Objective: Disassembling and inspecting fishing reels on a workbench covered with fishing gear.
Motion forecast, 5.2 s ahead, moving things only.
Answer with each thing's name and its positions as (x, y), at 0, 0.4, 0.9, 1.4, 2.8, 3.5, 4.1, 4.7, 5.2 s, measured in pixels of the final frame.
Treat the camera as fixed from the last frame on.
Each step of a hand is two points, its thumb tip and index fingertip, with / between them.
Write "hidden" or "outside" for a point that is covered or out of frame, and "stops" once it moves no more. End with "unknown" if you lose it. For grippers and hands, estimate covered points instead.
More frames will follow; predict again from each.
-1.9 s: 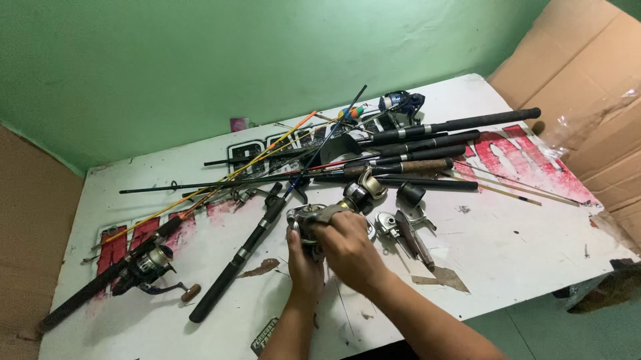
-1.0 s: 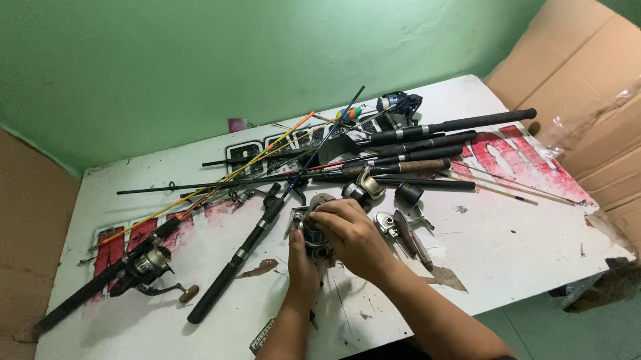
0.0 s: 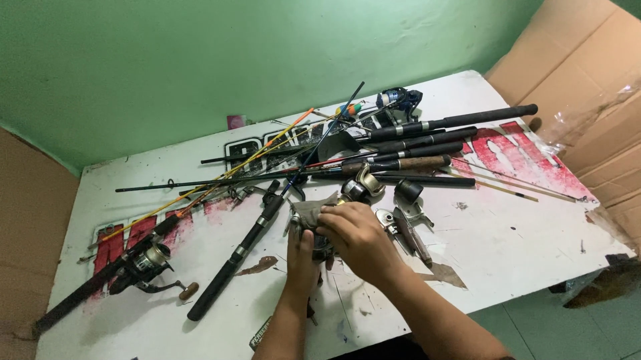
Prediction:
gray cleaning cloth: (312, 211) (311, 213) (308, 215) (309, 212) (304, 213) stops
right hand: (320, 227)/(319, 218) (320, 230)/(319, 221) (322, 232)/(319, 219) (315, 229)/(309, 225) (312, 226)/(308, 222) (318, 226)/(311, 220) (311, 233)/(306, 232) stops

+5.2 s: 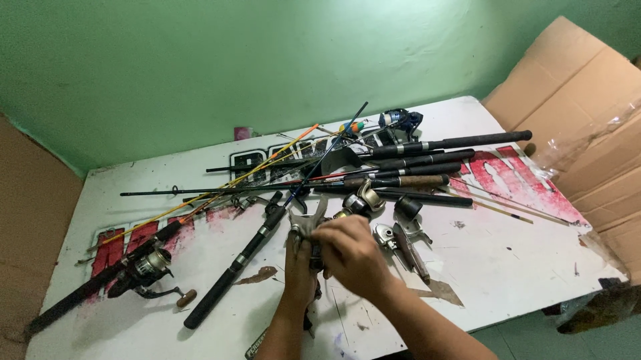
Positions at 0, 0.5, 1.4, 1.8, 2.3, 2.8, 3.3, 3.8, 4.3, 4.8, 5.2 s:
gray cleaning cloth: (309, 222) (309, 219) (314, 231) (319, 234) (316, 229) (313, 218) (309, 216) (313, 215) (305, 221) (310, 226) (311, 227)
left hand: (306, 240)/(311, 228) (312, 244)/(307, 230) (315, 252)/(314, 233) (318, 253)/(310, 231) (313, 255)/(314, 229) (303, 244)/(309, 233) (302, 251)/(307, 230) (305, 257)/(305, 226) (300, 248)/(304, 230) stops
right hand: (319, 239)/(314, 238) (317, 243)/(313, 234) (328, 234)/(325, 222) (334, 243)/(332, 229) (328, 232)/(331, 227) (317, 248)/(307, 231) (311, 244)/(303, 230) (312, 244)/(306, 226) (322, 248)/(309, 232) (320, 240)/(318, 236) (319, 241)/(317, 237)

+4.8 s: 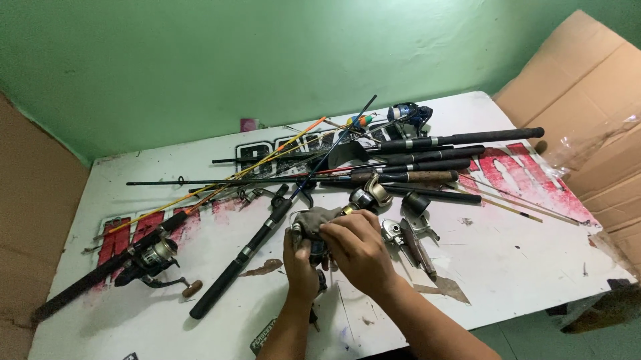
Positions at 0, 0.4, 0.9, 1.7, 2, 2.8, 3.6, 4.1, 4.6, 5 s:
left hand: (305, 245)/(308, 228) (305, 245)/(308, 226) (308, 246)/(311, 226) (309, 245)/(312, 227) (306, 244)/(310, 227) (306, 243)/(311, 226) (308, 244)/(309, 225) (309, 247)/(311, 225) (311, 247)/(311, 229) (319, 249)/(317, 227)

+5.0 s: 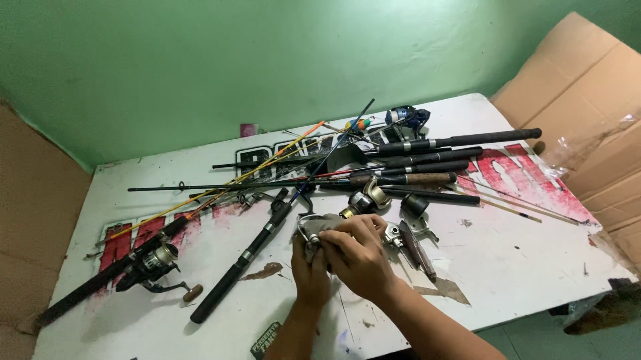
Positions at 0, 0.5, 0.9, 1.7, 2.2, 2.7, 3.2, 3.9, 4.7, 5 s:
left hand: (319, 253)/(317, 231) (315, 253)/(315, 232) (312, 251)/(314, 229) (312, 252)/(313, 228) (315, 253)/(320, 235) (310, 253)/(309, 227) (309, 253)/(310, 228) (310, 249)/(313, 227) stops
right hand: (323, 242)/(323, 238) (325, 246)/(322, 240) (334, 247)/(334, 242) (337, 244)/(337, 236) (336, 252)/(322, 229) (321, 253)/(312, 239) (327, 258)/(311, 246) (319, 262)/(313, 242) (316, 257)/(310, 232) (317, 257)/(310, 235)

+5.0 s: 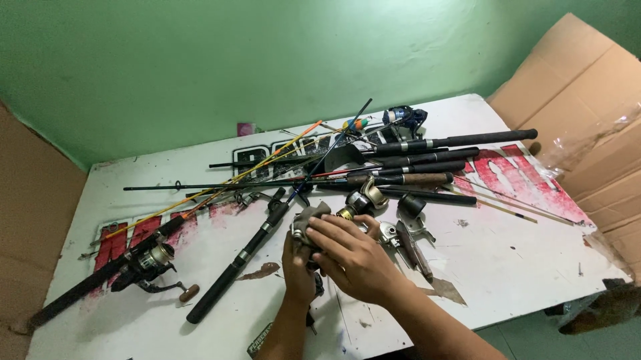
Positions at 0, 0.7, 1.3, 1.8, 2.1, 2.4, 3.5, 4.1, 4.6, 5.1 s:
gray cleaning cloth: (311, 215) (319, 212) (323, 214) (321, 212) (321, 222) (320, 220) (327, 213) (321, 223) stops
right hand: (315, 256)/(308, 234) (333, 256)/(307, 231) (326, 249)/(311, 238) (316, 243)/(311, 224) (324, 256)/(311, 239) (324, 246)/(315, 231) (318, 246)/(313, 230) (325, 251)/(312, 236) (318, 246)/(315, 235) (319, 249)/(312, 237)

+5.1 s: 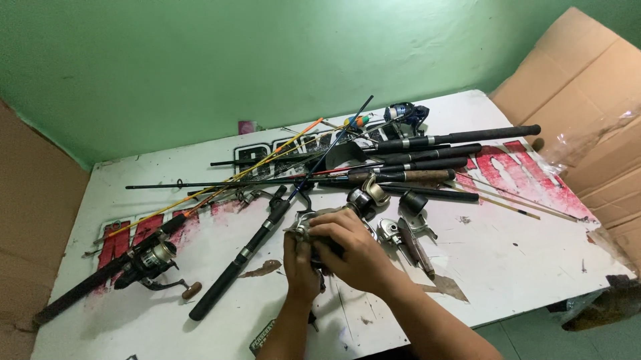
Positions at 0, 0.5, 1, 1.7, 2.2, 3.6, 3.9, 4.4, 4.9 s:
gray cleaning cloth: (322, 220) (322, 224) (318, 216) (318, 222) (320, 230) (312, 244) (309, 240) (313, 238) (321, 246)
left hand: (304, 244)/(310, 232) (303, 248)/(308, 232) (302, 244)/(309, 233) (299, 241)/(308, 235) (301, 242)/(308, 232) (291, 243)/(304, 231) (287, 243)/(297, 227) (295, 250)/(299, 235) (301, 249)/(308, 235)
right hand: (318, 247)/(311, 235) (318, 244)/(309, 229) (314, 244)/(306, 236) (311, 245)/(307, 237) (313, 248)/(304, 234) (316, 271)/(313, 229) (320, 256)/(312, 229) (324, 253)/(323, 228) (324, 258)/(316, 231)

